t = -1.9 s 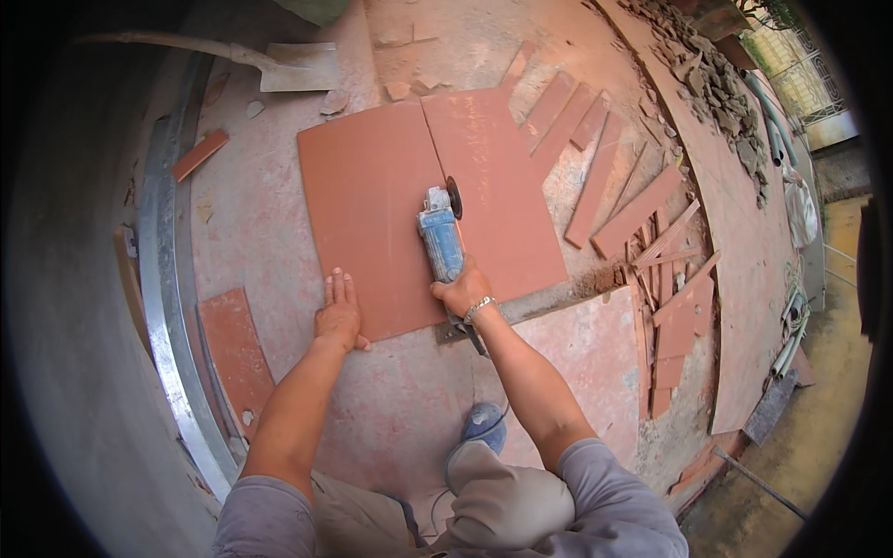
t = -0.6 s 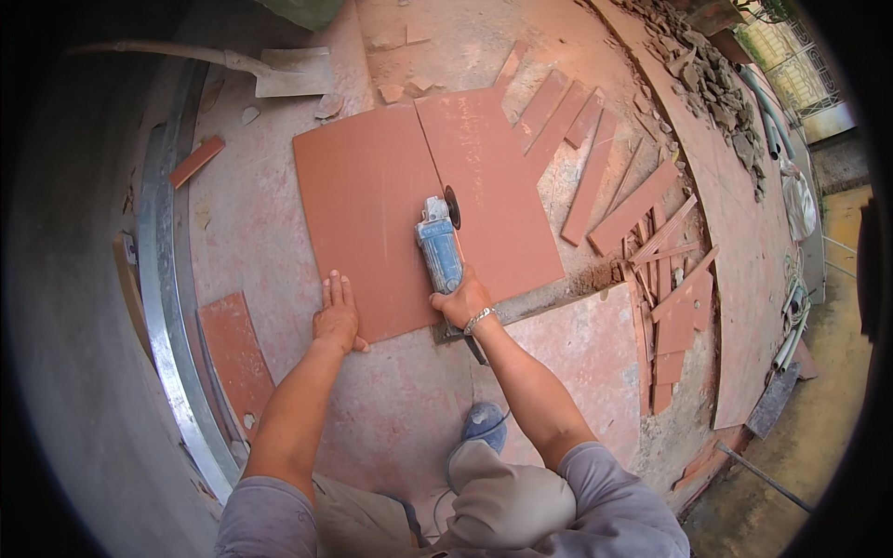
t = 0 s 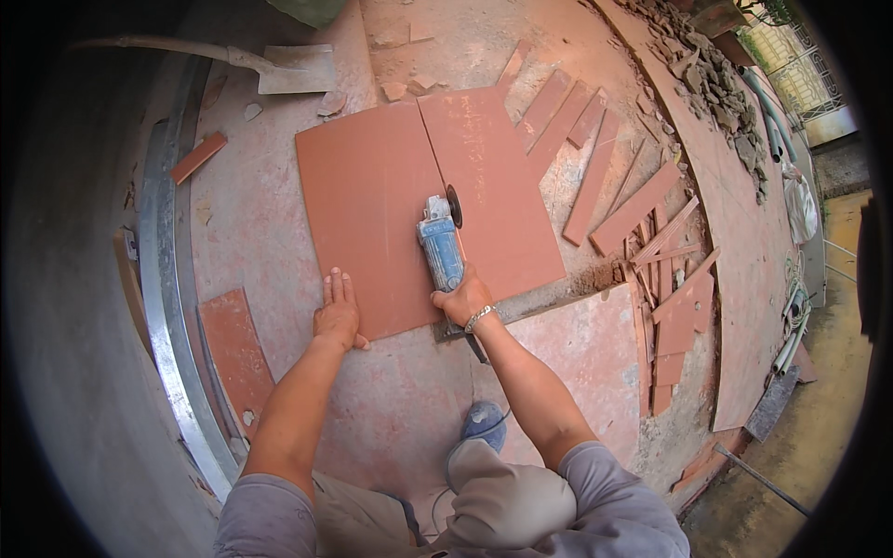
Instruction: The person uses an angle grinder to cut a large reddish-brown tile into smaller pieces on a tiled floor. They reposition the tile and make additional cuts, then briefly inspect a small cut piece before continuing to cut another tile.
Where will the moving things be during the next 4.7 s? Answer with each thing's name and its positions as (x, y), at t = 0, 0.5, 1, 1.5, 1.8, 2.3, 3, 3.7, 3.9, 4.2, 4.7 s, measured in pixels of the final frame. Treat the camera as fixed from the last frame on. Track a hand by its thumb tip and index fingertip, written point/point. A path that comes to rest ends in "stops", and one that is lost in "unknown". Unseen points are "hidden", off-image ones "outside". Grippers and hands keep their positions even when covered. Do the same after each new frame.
blue angle grinder: (441, 250) (443, 257) (443, 259) (442, 259) (444, 265) (446, 269) (445, 269) (449, 278) stops
right hand: (437, 297)/(467, 267) (439, 303)/(467, 273) (440, 307)/(470, 275) (440, 305)/(469, 279) (441, 312)/(471, 284) (442, 317)/(474, 286) (442, 315)/(471, 287) (444, 329)/(475, 296) stops

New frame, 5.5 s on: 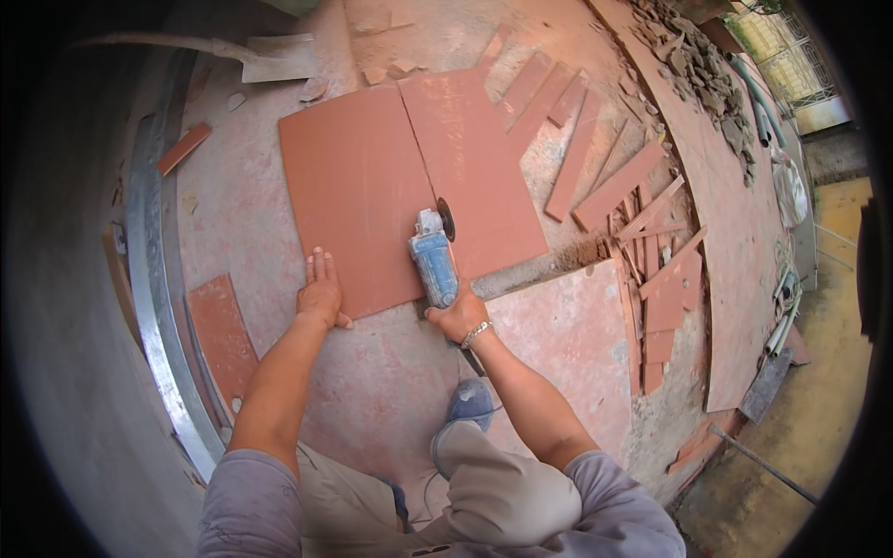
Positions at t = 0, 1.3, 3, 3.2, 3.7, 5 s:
blue angle grinder: (434, 264) (438, 273) (439, 286) stops
right hand: (432, 313)/(460, 279) (436, 320)/(464, 288) (437, 334)/(464, 300) stops

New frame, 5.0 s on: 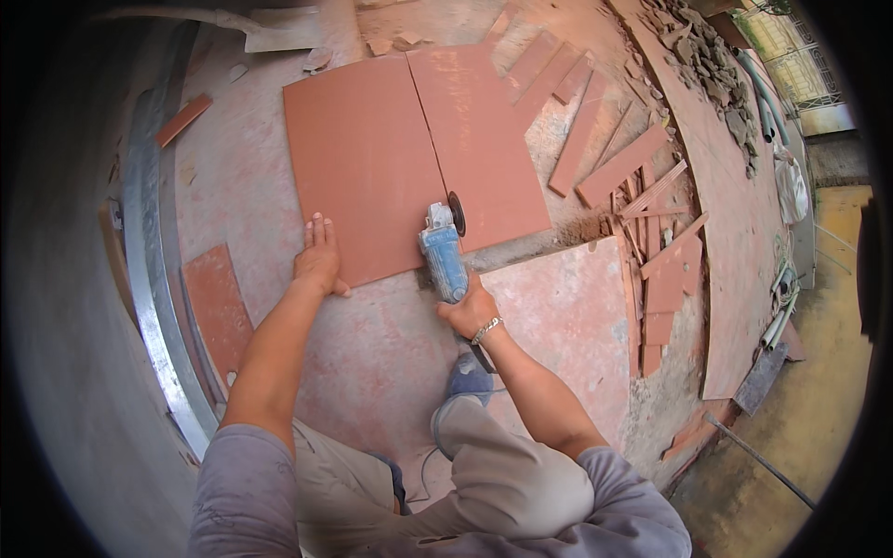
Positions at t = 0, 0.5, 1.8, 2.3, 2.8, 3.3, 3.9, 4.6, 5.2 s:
blue angle grinder: (444, 259) (447, 267) (445, 271) (443, 272) (444, 276) (444, 279) (511, 273) (584, 304) (588, 308)
right hand: (440, 307)/(468, 275) (445, 315)/(472, 283) (445, 319)/(471, 288) (440, 322)/(467, 293) (440, 325)/(466, 295) (442, 329)/(467, 299) (493, 316)/(517, 291) (558, 332)/(571, 322) (564, 337)/(575, 325)

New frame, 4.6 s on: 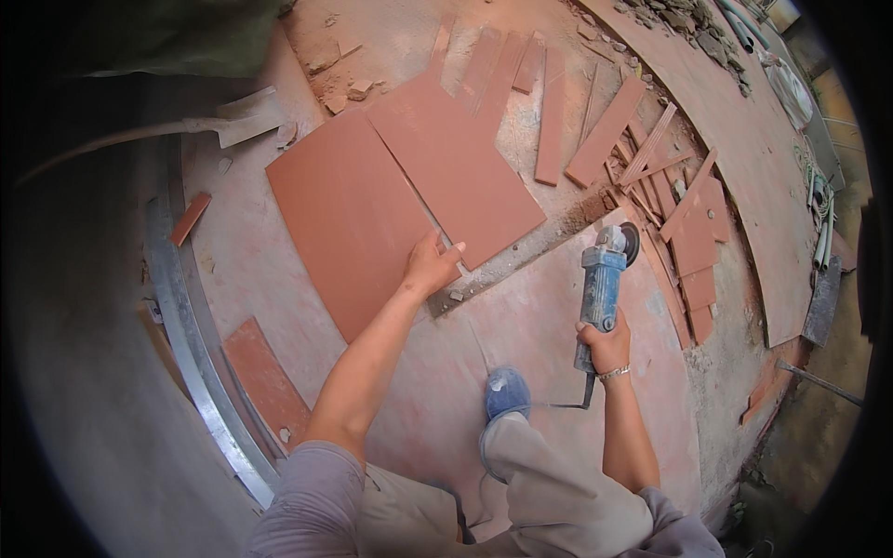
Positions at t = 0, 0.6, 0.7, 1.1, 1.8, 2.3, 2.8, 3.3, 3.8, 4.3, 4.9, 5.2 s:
blue angle grinder: (601, 289) (609, 292) (610, 292) (605, 291) (623, 284) (622, 279) (592, 266) (582, 268) (562, 262) (502, 233) (423, 172) (424, 171)
reddish-brown rectangular tile piece: (455, 170) (455, 164) (455, 164) (465, 164) (521, 125) (387, 222) (342, 298) (364, 258) (368, 259) (402, 270) stops
left hand: (459, 249)/(435, 230) (470, 203)/(428, 222) (465, 202)/(428, 223) (468, 190)/(453, 204) (477, 133)/(494, 131) (375, 255)/(375, 243) (358, 322)/(360, 311) (405, 234)/(433, 231) (314, 311)/(284, 303) (397, 356)/(346, 342) (406, 367)/(383, 301) (405, 364)/(385, 301)
right hand: (580, 326)/(594, 311) (588, 329)/(600, 314) (590, 328)/(602, 312) (587, 330)/(598, 314) (602, 317)/(611, 307) (601, 315)/(611, 302) (576, 309)/(587, 293) (565, 312)/(575, 295) (548, 312)/(561, 288) (490, 281)/(509, 254) (407, 211)/(442, 194) (408, 210)/(444, 195)

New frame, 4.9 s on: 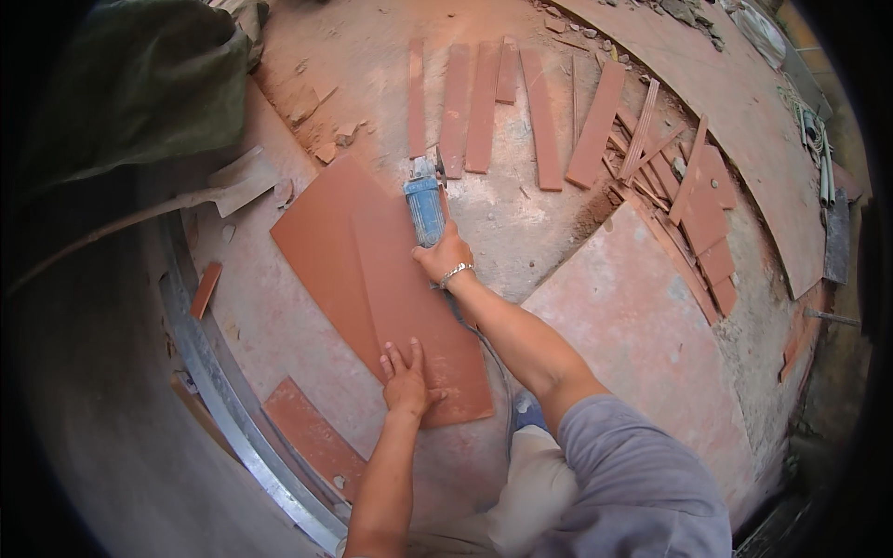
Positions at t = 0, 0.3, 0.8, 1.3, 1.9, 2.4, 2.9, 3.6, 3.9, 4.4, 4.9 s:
blue angle grinder: (426, 208) (427, 207) (426, 209) (426, 211) (427, 214) (427, 216) (427, 216) (450, 235) (491, 260) (563, 273) (630, 275)
right hand: (418, 251)/(449, 226) (419, 250)/(451, 226) (418, 250)/(449, 227) (418, 254)/(452, 231) (419, 257)/(452, 234) (418, 257)/(451, 237) (419, 258)/(452, 236) (442, 273)/(454, 261) (487, 277)/(480, 278) (550, 317)/(566, 276) (613, 317)/(646, 285)

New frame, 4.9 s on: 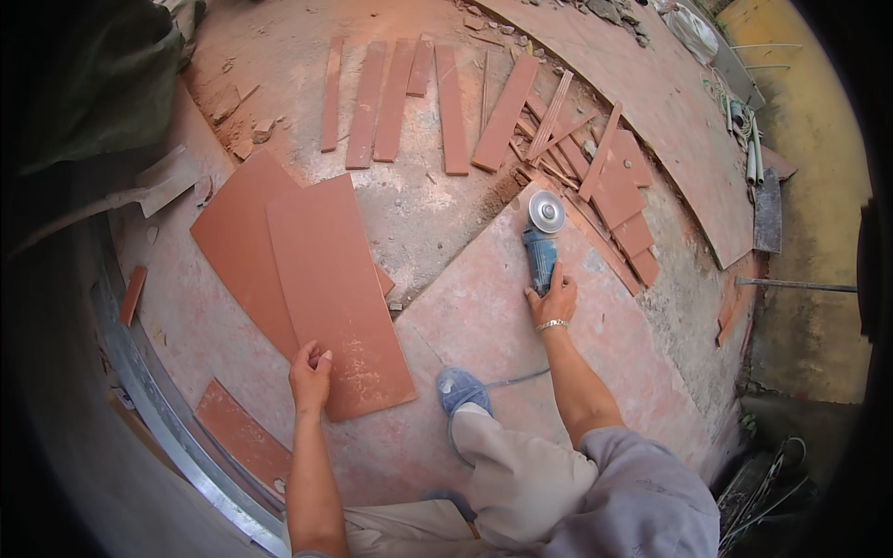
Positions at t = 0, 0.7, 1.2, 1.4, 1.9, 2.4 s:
reddish-brown rectangular tile piece: (335, 296) (338, 299) (329, 311) (293, 331) (239, 414) (235, 414)
left hand: (326, 355)/(312, 343) (327, 371)/(318, 385) (302, 367)/(318, 385) (277, 406)/(302, 411) (248, 464)/(270, 471) (270, 460)/(273, 465)
right hand: (529, 294)/(559, 260) (412, 366)/(420, 343) (392, 376)/(392, 364) (381, 393)/(375, 378) (403, 366)/(398, 352) (384, 357)/(379, 336)

